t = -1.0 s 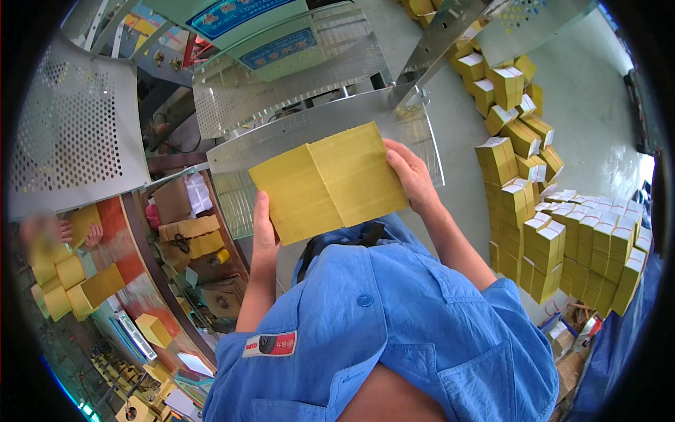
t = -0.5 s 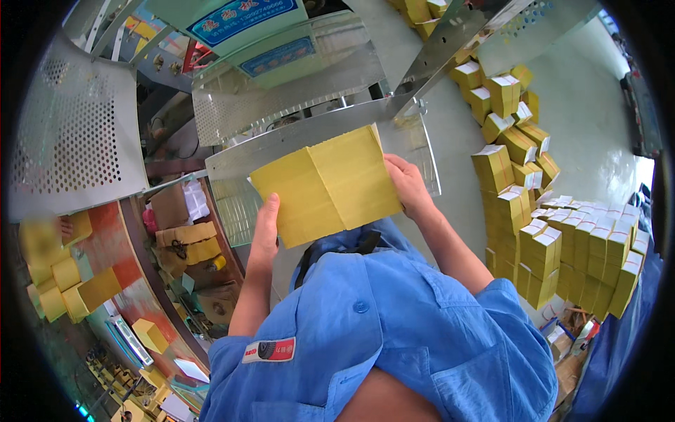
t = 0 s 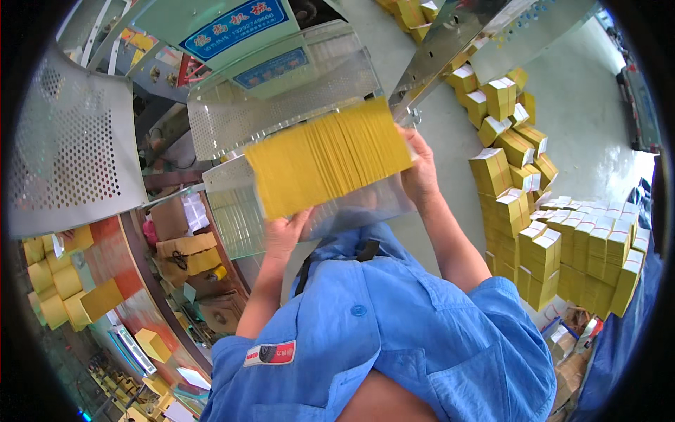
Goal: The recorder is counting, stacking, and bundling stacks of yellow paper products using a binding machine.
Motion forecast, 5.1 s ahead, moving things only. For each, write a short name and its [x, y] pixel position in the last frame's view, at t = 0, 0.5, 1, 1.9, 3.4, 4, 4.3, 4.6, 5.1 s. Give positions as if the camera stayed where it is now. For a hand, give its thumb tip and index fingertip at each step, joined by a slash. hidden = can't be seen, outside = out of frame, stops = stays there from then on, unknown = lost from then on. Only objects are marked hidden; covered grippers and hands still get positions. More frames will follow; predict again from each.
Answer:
stack of yellow paper: [328, 159] [335, 140] [329, 143] [325, 137] [322, 175] [325, 178] [320, 158] [311, 122] [314, 122]
left hand: [310, 205]/[296, 190] [317, 181]/[306, 174] [315, 184]/[302, 176] [300, 181]/[292, 173] [251, 190]/[266, 186] [255, 198]/[273, 184] [258, 174]/[278, 159] [255, 128]/[272, 117] [264, 137]/[269, 120]
right hand: [396, 141]/[387, 129] [407, 134]/[408, 129] [335, 188]/[322, 129] [383, 154]/[387, 130] [391, 164]/[378, 154] [389, 146]/[375, 141] [382, 132]/[371, 119] [370, 97]/[356, 86] [369, 94]/[356, 87]

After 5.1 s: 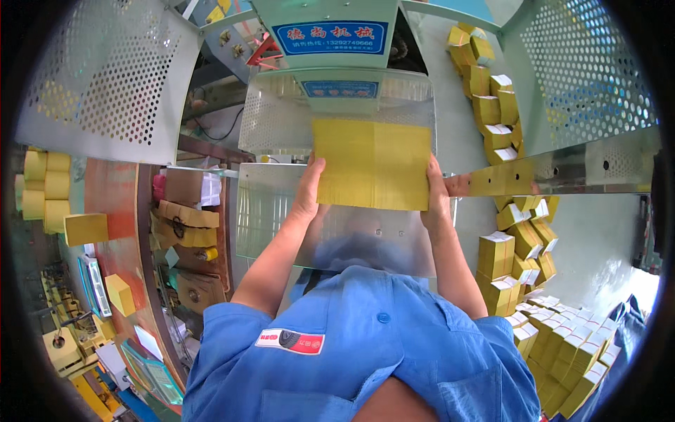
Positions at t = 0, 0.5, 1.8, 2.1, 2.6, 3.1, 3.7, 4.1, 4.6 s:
stack of yellow paper: [372, 165] [374, 160] [349, 208] [350, 220] [353, 224] [354, 223] [355, 223] [354, 221] [355, 227]
left hand: [322, 159]/[329, 142] [324, 156]/[334, 145] [281, 207]/[296, 205] [271, 195]/[289, 194] [296, 197]/[302, 203] [298, 200]/[300, 202] [299, 203]/[299, 206] [296, 199]/[297, 202] [310, 200]/[319, 200]
right hand: [433, 161]/[420, 146] [433, 163]/[428, 148] [413, 214]/[402, 205] [425, 214]/[415, 210] [412, 228]/[404, 235] [413, 229]/[409, 230] [414, 229]/[408, 234] [410, 228]/[405, 233] [408, 246]/[404, 241]

